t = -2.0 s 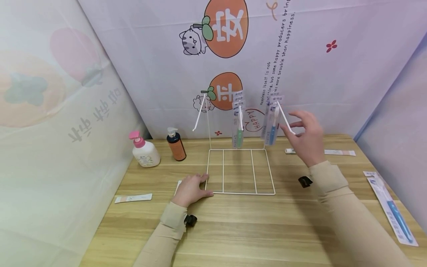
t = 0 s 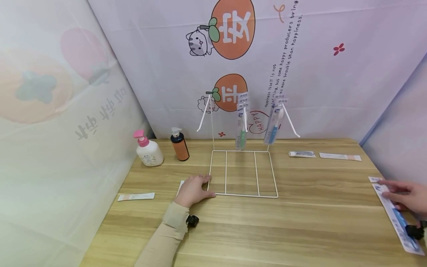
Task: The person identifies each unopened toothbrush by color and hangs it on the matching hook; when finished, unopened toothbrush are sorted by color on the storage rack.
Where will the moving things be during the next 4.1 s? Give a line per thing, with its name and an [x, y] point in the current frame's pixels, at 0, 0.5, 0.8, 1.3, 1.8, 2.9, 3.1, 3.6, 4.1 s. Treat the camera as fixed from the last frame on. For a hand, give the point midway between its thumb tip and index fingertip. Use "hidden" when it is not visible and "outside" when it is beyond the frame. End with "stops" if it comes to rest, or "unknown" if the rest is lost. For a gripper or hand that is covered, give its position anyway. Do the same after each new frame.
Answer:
packaged blue toothbrush: hidden hidden hidden [375, 201] [326, 173] [287, 149] [282, 143] [279, 134] [277, 127]

